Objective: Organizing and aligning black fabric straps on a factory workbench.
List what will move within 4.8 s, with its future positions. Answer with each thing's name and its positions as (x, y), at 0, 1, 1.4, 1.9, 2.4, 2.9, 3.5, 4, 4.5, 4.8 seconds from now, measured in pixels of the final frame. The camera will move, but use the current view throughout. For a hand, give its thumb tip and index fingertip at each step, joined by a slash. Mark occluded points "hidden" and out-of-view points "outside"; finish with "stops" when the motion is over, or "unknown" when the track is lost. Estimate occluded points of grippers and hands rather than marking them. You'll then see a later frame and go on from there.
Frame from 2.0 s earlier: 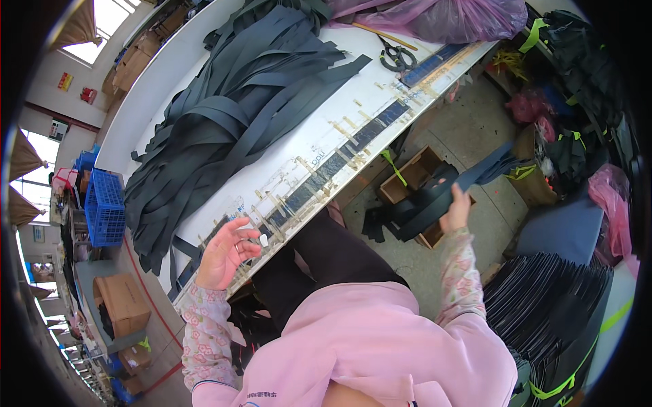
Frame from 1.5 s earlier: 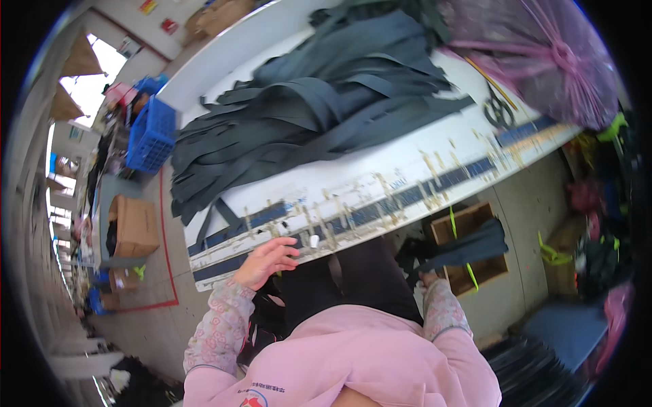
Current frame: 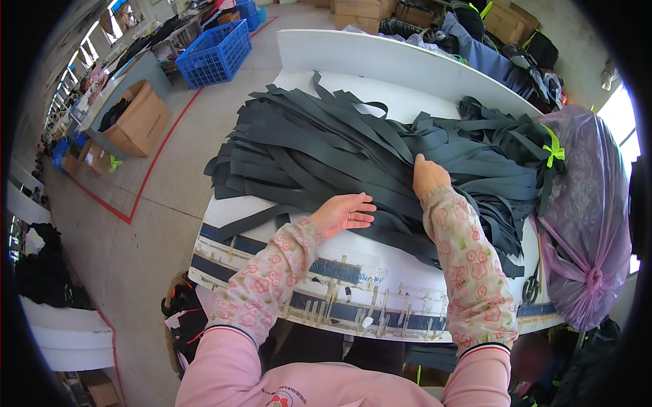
bundle of dark fabric straps: hidden (397, 156) (384, 157) (382, 161) (381, 167) (392, 155) (384, 160) (400, 132) (381, 164) (394, 151)
left hand: (363, 194)/(371, 201) (370, 196)/(378, 201) (369, 197)/(374, 203) (373, 184)/(371, 186) (366, 193)/(367, 194) (367, 192)/(372, 193) (369, 176)/(375, 175) (366, 181)/(372, 183) (369, 177)/(380, 175) (365, 177)/(377, 177)
right hand: (421, 172)/(420, 168) (402, 179)/(410, 164) (390, 180)/(401, 162) (389, 170)/(401, 163) (378, 196)/(396, 171) (402, 174)/(405, 156) (384, 172)/(396, 167) (401, 141)/(406, 143) (384, 196)/(397, 167) (396, 185)/(406, 159)

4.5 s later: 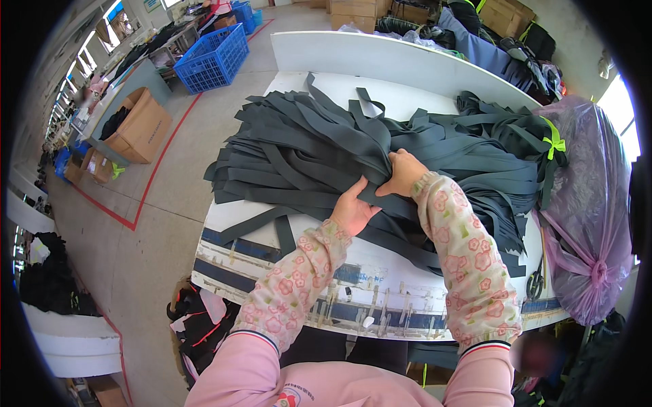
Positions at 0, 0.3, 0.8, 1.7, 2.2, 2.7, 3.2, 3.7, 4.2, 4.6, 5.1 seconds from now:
bundle of dark fabric straps: (377, 163) (388, 150) (375, 178) (409, 142) (571, 67) (622, 252) hidden hidden hidden outside outside
left hand: (364, 177)/(376, 174) (361, 176)/(373, 177) (365, 174)/(382, 169) (397, 225)/(400, 206) (375, 229)/(390, 196) (491, 185)/(490, 166) unknown
right hand: (381, 195)/(393, 166) (392, 183)/(402, 156) (384, 216)/(394, 171) (415, 168)/(420, 140) unknown

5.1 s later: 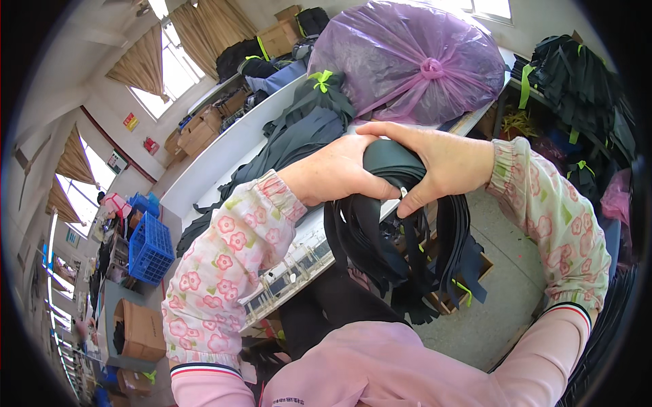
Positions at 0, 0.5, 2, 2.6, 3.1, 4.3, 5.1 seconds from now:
bundle of dark fabric straps: (393, 163) (390, 170) (333, 86) (351, 86) (270, 330) (225, 345) (219, 331)
left hand: (400, 202)/(407, 166) (402, 215)/(399, 166) (286, 210)/(305, 163) (349, 275)/(345, 238) (236, 340)/(231, 323) (201, 355)/(204, 333) (200, 341)/(208, 323)
right hand: (411, 217)/(366, 137) (424, 182)/(375, 138) (188, 228)/(183, 130) (273, 215)/(211, 128) (341, 334)/(307, 304) (247, 357)/(237, 338) (223, 342)/(227, 338)

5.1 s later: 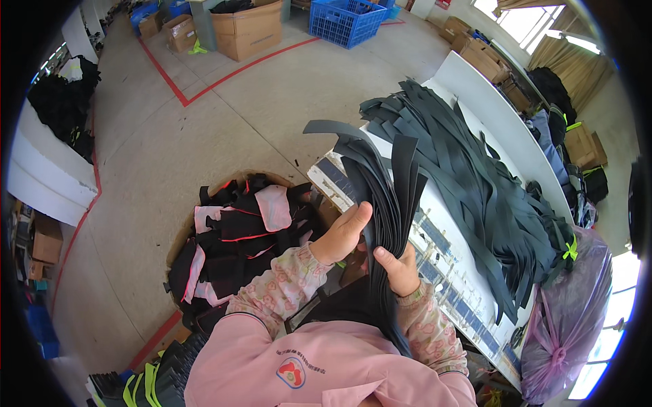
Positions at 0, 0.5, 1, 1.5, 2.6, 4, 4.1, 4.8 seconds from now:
bundle of dark fabric straps: (385, 234) (393, 233) (387, 230) (386, 230) (390, 236) (397, 236) (397, 237) (401, 240)
left hand: (360, 203)/(381, 197) (393, 227)/(401, 210) (373, 190)/(392, 187) (391, 217)/(405, 192) (391, 230)/(421, 217) (408, 236)/(428, 222) (409, 238)/(428, 224) (413, 245)/(432, 233)
right hand: (375, 250)/(370, 238) (384, 238)/(380, 224) (373, 248)/(378, 227) (364, 267)/(379, 242) (413, 251)/(448, 205) (419, 239)/(432, 222) (419, 238)/(432, 222) (428, 229)/(439, 219)

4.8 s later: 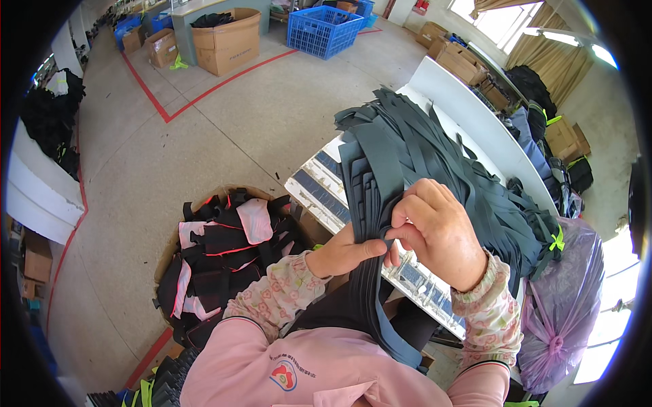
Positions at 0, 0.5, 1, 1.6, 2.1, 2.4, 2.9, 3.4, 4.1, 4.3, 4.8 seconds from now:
bundle of dark fabric straps: (371, 244) (375, 247) (377, 249) (374, 252) (377, 255) (377, 254) (377, 258) (380, 259) stops
left hand: (383, 248)/(403, 236) (384, 249)/(410, 229) (377, 245)/(413, 231) (364, 231)/(398, 210) (389, 245)/(416, 231) (378, 243)/(410, 235) (387, 255)/(412, 247) (392, 252)/(412, 251) (396, 267)/(416, 255) unknown
right hand: (397, 232)/(406, 221) (418, 202)/(425, 185) (426, 201)/(439, 188) (403, 236)/(405, 228) (415, 226)/(410, 197) (403, 238)/(399, 211) (406, 249)/(409, 228) (414, 246)/(419, 223) (424, 238)/(424, 211) (419, 241)/(417, 206) (413, 260)/(409, 223)

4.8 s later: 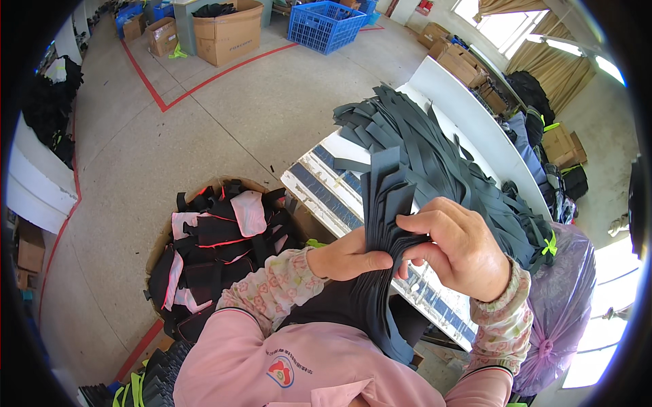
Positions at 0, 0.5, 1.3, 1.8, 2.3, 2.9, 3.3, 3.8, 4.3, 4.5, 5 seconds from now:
bundle of dark fabric straps: (379, 259) (377, 259) (377, 260) (376, 260) (375, 262) (380, 265) (381, 267) (382, 267) (385, 266) (384, 266) (393, 270)
left hand: (393, 265)/(411, 260) (384, 256)/(409, 250) (387, 262)/(410, 250) (378, 253)/(412, 247) (377, 258)/(406, 251) (390, 271)/(406, 262) (393, 272)/(403, 269) (385, 254)/(408, 265) (389, 251)/(421, 258) (389, 257)/(423, 259) (391, 249)/(429, 231)
right hand: (411, 258)/(410, 221) (408, 262)/(406, 222) (408, 261)/(411, 228) (408, 262)/(411, 230) (398, 269)/(403, 239) (413, 268)/(416, 236) (411, 269)/(420, 241) (417, 264)/(428, 237) (429, 258)/(430, 226) (427, 261)/(428, 222) (450, 283)/(441, 259)

